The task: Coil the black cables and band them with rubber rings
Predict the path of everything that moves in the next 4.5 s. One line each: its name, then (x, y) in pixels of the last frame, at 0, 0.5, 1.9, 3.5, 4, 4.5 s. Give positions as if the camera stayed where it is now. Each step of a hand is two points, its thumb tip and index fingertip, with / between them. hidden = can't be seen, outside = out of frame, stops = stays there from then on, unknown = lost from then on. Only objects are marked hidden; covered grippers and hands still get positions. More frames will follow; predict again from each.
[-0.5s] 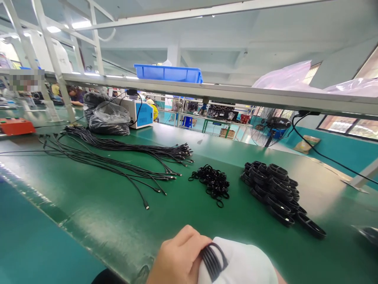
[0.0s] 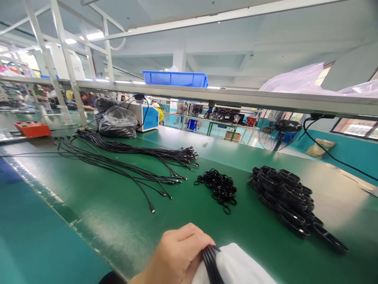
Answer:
coiled black cable: (211, 262) (204, 258) (201, 243) hidden (212, 220) (201, 234)
black rubber ring: hidden hidden hidden (202, 204) (200, 219) (192, 235)
left hand: (201, 246)/(218, 252) (199, 242)/(213, 253) (187, 234)/(195, 239) (199, 205)/(203, 206) (199, 218)/(192, 225) (190, 238)/(186, 241)

